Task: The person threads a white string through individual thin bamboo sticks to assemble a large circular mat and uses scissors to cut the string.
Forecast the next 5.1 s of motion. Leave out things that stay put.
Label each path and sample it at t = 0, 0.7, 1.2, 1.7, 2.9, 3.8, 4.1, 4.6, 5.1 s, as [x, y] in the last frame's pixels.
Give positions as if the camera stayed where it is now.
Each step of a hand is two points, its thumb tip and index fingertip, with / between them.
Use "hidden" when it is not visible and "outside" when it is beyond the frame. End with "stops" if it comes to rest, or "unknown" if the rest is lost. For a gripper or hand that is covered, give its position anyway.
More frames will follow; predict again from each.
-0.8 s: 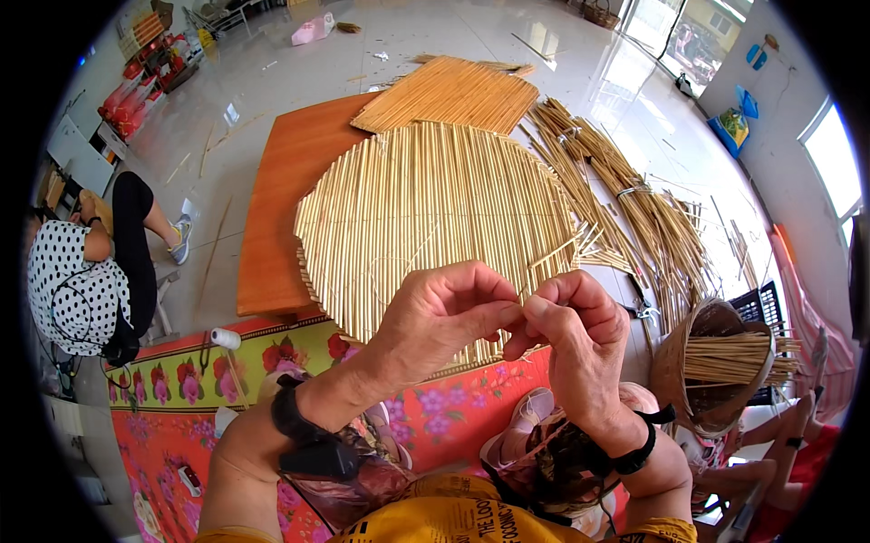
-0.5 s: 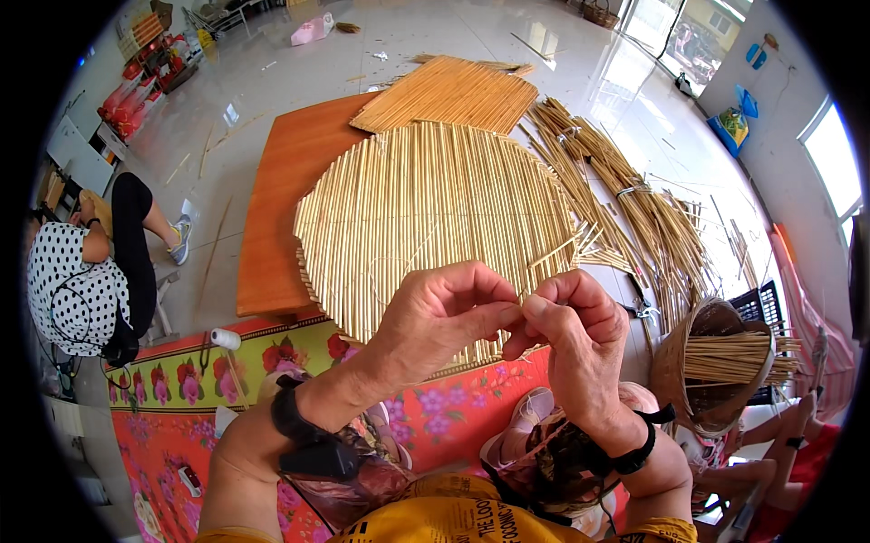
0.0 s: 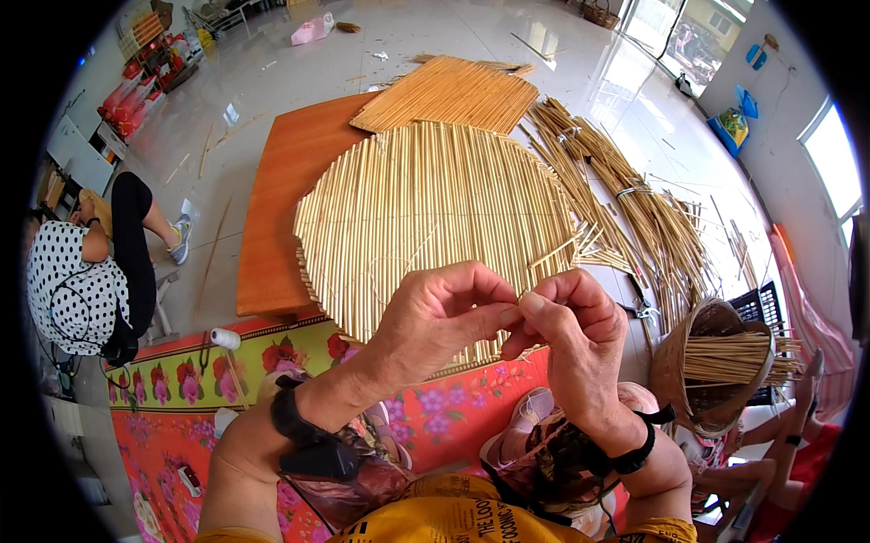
white string: [412, 258] [410, 259] [506, 302] [495, 290] [527, 269] [497, 266] [470, 263] [505, 253] [522, 282]
metal sewing needle: hidden hidden [501, 338] [502, 344] hidden hidden hidden hidden [596, 206]
left hand: [512, 313]/[515, 306] [508, 316]/[513, 306] [496, 303]/[499, 296] [485, 280]/[491, 288] [456, 258]/[458, 273] [437, 250]/[457, 261] [404, 225]/[428, 230] [443, 257]/[451, 272] [481, 300]/[475, 313]
right hand: [534, 298]/[531, 305] [527, 297]/[527, 300] [517, 305]/[502, 312] [514, 317]/[505, 319] [615, 259]/[604, 248] [558, 274]/[556, 275] [535, 298]/[531, 298] [580, 237]/[571, 244] [604, 224]/[594, 231]

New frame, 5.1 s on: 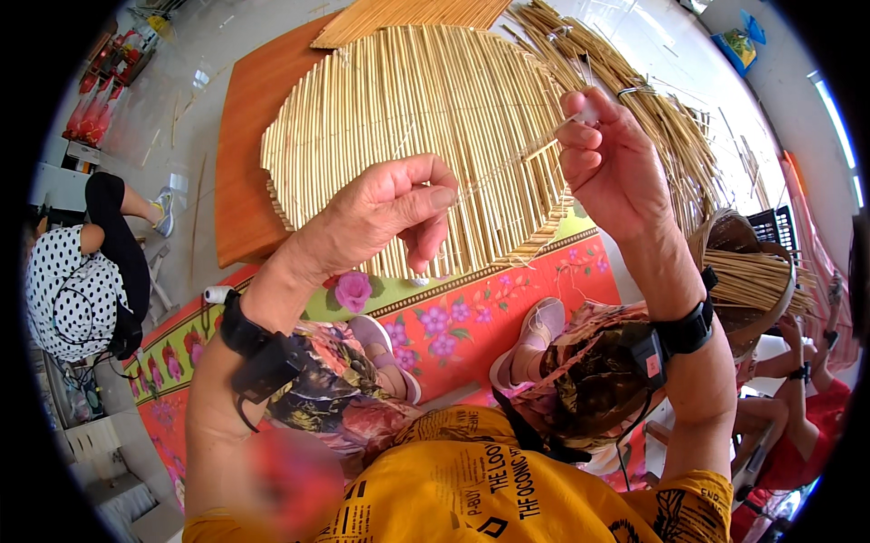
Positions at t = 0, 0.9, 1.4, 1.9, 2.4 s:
white string: [503, 164] [519, 174] [502, 159] [485, 184] [440, 198]
metal sewing needle: [589, 72] hidden hidden [650, 185] hidden
left hand: [452, 190]/[448, 209] [441, 213]/[442, 225] [375, 182]/[373, 195] [368, 173]/[371, 173] [410, 273]/[413, 281]
right hand: [602, 94]/[591, 101] [652, 104]/[642, 100] [690, 145]/[689, 145] [671, 181]/[673, 178] [566, 195]/[567, 191]

